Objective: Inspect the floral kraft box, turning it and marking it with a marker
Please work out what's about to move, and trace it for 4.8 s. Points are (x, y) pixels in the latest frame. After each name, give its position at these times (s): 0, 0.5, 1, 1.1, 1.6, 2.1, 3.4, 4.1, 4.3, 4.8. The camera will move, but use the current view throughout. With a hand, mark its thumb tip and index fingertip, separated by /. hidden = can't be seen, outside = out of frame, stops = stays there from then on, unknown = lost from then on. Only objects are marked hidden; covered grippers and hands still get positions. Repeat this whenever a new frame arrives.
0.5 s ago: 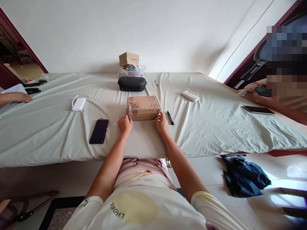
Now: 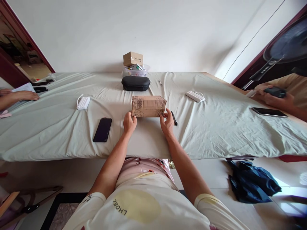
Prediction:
floral kraft cardboard box: (149, 106) (150, 113) (147, 109) (148, 109) (147, 110) (147, 108) (147, 107) (146, 110) stops
left hand: (133, 116)/(133, 115) (137, 115)/(132, 108) (145, 118)/(147, 111) (145, 119)/(147, 112) (135, 114)/(133, 107) (135, 116)/(129, 106) (144, 120)/(128, 110) (137, 113)/(129, 108) (135, 114)/(128, 109) (135, 121)/(130, 117)
right hand: (161, 116)/(165, 109) (167, 115)/(168, 109) (150, 118)/(148, 110) (150, 118)/(147, 110) (155, 118)/(151, 110) (164, 117)/(166, 108) (148, 118)/(164, 110) (164, 114)/(164, 111) (161, 114)/(162, 112) (157, 121)/(159, 115)

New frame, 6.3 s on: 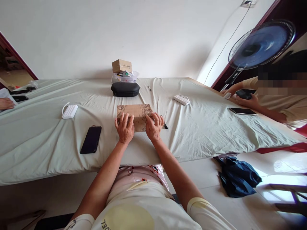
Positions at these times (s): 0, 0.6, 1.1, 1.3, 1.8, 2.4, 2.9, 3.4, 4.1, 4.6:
left hand: (133, 123)/(133, 116) (130, 123)/(132, 116) (127, 120)/(119, 112) (127, 120)/(120, 112) (127, 120)/(120, 112) (127, 120)/(120, 112) (125, 119)/(118, 112) (126, 123)/(116, 115) (123, 119)/(125, 118) (134, 124)/(137, 118)
right hand: (148, 122)/(144, 116) (144, 124)/(139, 117) (145, 124)/(140, 116) (148, 123)/(143, 115) (152, 121)/(152, 112) (151, 121)/(153, 112) (147, 125)/(148, 116) (147, 126)/(148, 120) (153, 119)/(152, 119) (142, 124)/(139, 118)

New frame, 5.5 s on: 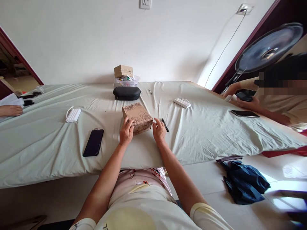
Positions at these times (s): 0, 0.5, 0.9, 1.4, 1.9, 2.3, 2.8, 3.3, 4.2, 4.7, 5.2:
floral kraft cardboard box: (137, 118) (142, 114) (139, 115) (137, 114) (139, 120) (135, 117) (138, 115) (137, 115) (137, 113) (142, 115) (137, 119)
left hand: (132, 125)/(133, 120) (129, 126)/(129, 121) (129, 131)/(130, 131) (135, 131)/(133, 128) (123, 123)/(123, 119) (127, 124)/(129, 120) (125, 124)/(125, 121) (127, 126)/(126, 125) (133, 128)/(131, 130) (121, 122)/(123, 123) (130, 125)/(128, 117)
right hand: (153, 122)/(154, 118) (151, 123)/(152, 117) (145, 130)/(145, 126) (151, 123)/(149, 122) (152, 123)/(149, 121) (144, 127)/(144, 120) (149, 123)/(150, 119) (145, 125)/(147, 118) (146, 124)/(146, 118) (156, 121)/(154, 117) (149, 124)/(147, 121)

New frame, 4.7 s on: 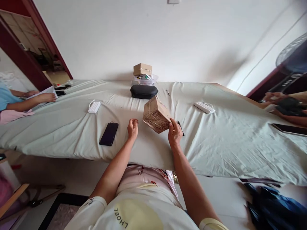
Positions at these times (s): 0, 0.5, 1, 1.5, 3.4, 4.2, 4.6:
floral kraft cardboard box: (157, 115) (152, 119) (152, 116) (152, 117) (155, 115) stops
left hand: (135, 119)/(137, 120) (144, 123)/(142, 116) (145, 122)/(146, 117) (148, 125)/(150, 121) (140, 120)/(138, 117) (145, 124)/(148, 116) (147, 124)/(152, 116)
right hand: (171, 123)/(169, 119) (164, 125)/(161, 122) (153, 130)/(150, 125) (150, 131)/(147, 124) (168, 125)/(175, 116) (165, 124)/(165, 120) (161, 126)/(161, 116)

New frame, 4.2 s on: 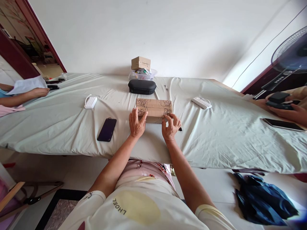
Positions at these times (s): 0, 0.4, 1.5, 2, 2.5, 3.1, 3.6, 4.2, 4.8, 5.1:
left hand: (144, 119)/(147, 112) (146, 119)/(151, 112) (140, 118)/(135, 108) (139, 121)/(138, 120) (148, 124)/(148, 125) (143, 118)/(143, 120) (143, 118)/(142, 117) (142, 124)/(141, 123) stops
right hand: (164, 119)/(164, 116) (160, 121)/(160, 111) (162, 119)/(168, 108) (158, 124)/(166, 117) (163, 119)/(166, 113) (160, 119)/(163, 112) (162, 118)/(161, 111) (156, 126)/(155, 122) (151, 125)/(156, 124) (155, 126)/(155, 124)

